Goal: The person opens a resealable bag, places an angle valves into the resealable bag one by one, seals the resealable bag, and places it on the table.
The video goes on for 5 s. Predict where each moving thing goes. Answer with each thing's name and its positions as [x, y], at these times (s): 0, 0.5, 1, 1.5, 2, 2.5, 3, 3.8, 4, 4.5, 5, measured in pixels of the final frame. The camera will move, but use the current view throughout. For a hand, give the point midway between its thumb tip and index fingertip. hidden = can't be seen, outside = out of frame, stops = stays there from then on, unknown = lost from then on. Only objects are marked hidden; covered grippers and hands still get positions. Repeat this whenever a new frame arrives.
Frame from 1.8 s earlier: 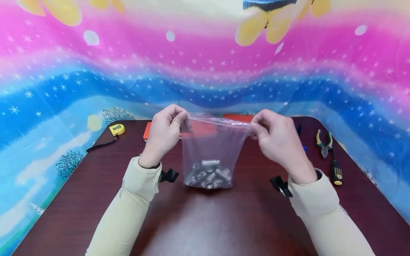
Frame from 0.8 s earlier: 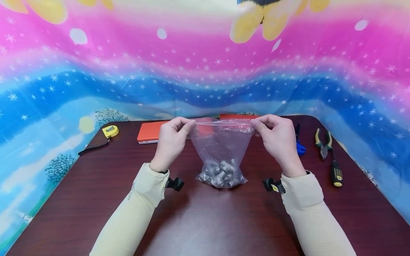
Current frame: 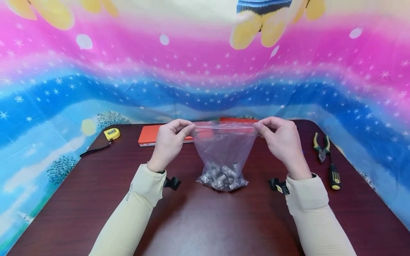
left hand: [193, 126] [192, 127] [191, 128] [194, 128] [197, 129] [199, 132] [198, 132] [200, 132] [200, 133] [200, 133] [203, 136]
right hand: [251, 125] [250, 127] [249, 127] [223, 122] [201, 132] [201, 135] [201, 136] [205, 136] [204, 136] [208, 136] [215, 137]

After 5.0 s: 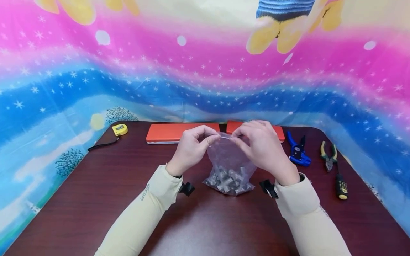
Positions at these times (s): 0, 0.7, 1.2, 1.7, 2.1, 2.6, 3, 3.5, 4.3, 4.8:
clear resealable bag of metal angle valves: [229, 163] [233, 162] [234, 161] [233, 161] [233, 161] [230, 160] [229, 160] [229, 159] [232, 178] [226, 189]
left hand: [217, 137] [217, 135] [214, 134] [212, 133] [210, 132] [208, 132] [206, 131] [202, 131] [202, 148] [201, 149]
right hand: [229, 140] [241, 138] [246, 138] [249, 137] [251, 137] [254, 137] [258, 134] [256, 130] [268, 150] [245, 150]

